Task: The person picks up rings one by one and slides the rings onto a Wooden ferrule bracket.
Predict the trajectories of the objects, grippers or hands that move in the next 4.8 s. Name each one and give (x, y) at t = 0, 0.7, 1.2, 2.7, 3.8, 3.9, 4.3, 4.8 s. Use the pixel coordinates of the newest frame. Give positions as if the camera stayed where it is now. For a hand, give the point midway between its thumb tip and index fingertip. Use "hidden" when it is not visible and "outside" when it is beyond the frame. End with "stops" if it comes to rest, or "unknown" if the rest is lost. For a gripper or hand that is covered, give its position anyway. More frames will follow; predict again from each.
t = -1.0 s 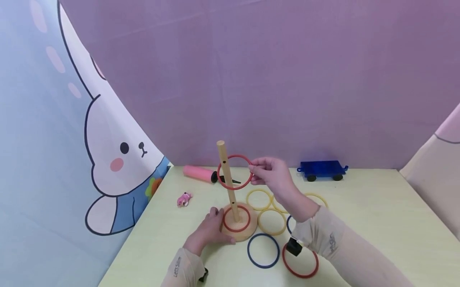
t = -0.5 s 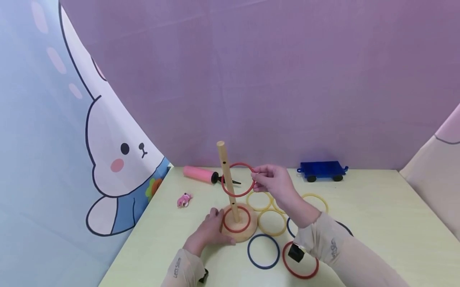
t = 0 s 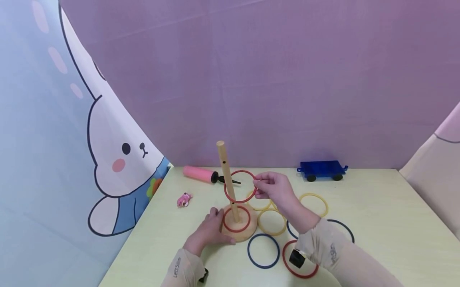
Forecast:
red plastic ring: (241, 187) (242, 192) (241, 201) (238, 216) stops
right hand: (253, 181) (254, 188) (253, 196) (248, 211) (263, 211) (265, 211) (278, 213) (293, 218)

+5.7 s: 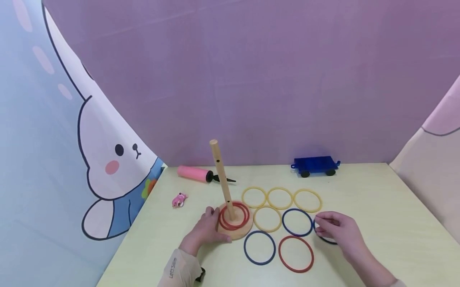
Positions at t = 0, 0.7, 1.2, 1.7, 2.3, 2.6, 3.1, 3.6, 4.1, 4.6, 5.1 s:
blue plastic ring: (330, 229) (330, 229) (330, 229) (330, 229) (330, 229) (331, 230) (332, 232) (333, 233) (331, 228) (327, 225) (323, 220)
right hand: (315, 218) (339, 225) (345, 226) (346, 227) (345, 230) (344, 230) (345, 232) (346, 233) (346, 227) (342, 223) (336, 217)

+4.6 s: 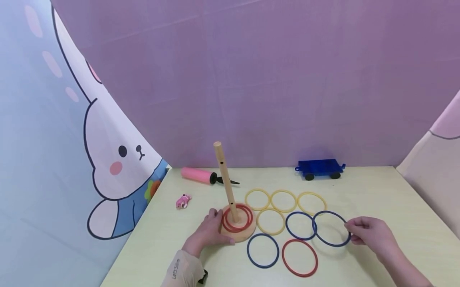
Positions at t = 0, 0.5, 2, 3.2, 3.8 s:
blue plastic ring: (331, 229) (327, 224) (301, 211) (279, 209) (268, 207)
right hand: (346, 227) (341, 221) (315, 205) (292, 200) (282, 198)

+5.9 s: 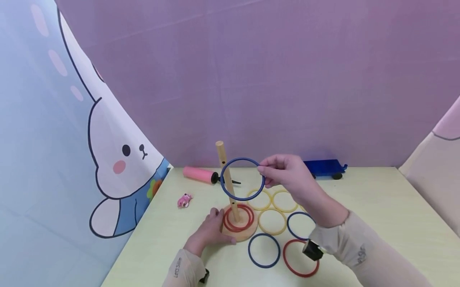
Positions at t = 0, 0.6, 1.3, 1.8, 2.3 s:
blue plastic ring: (242, 179) (234, 173) (227, 161) (227, 154) (231, 157)
right hand: (257, 169) (249, 163) (242, 152) (242, 146) (244, 149)

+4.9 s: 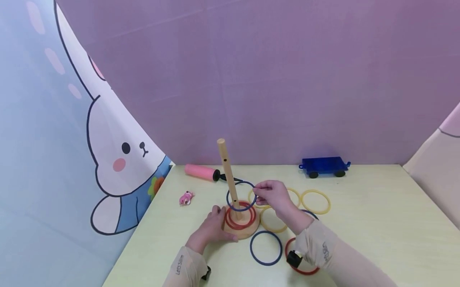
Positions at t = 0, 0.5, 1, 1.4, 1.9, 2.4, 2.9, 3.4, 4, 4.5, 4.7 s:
blue plastic ring: (242, 195) (241, 204) (241, 211) (242, 212) stops
right hand: (252, 189) (251, 198) (250, 205) (250, 207) (254, 207) (264, 207) (279, 211) (296, 222) (312, 243) (314, 248) (314, 249)

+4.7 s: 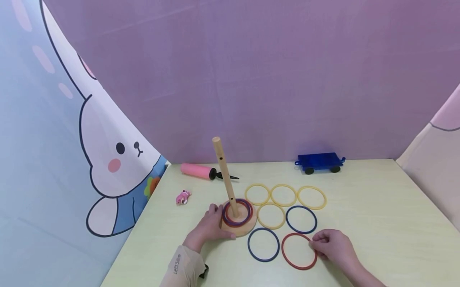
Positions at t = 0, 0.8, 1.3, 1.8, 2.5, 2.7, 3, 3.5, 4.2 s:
red plastic ring: (299, 251) (301, 251) (305, 250) (302, 236) (289, 215) (285, 210) (281, 205) (274, 198) (263, 194)
right hand: (311, 245) (312, 247) (316, 244) (312, 232) (303, 208) (300, 204) (295, 198) (289, 192) (278, 187)

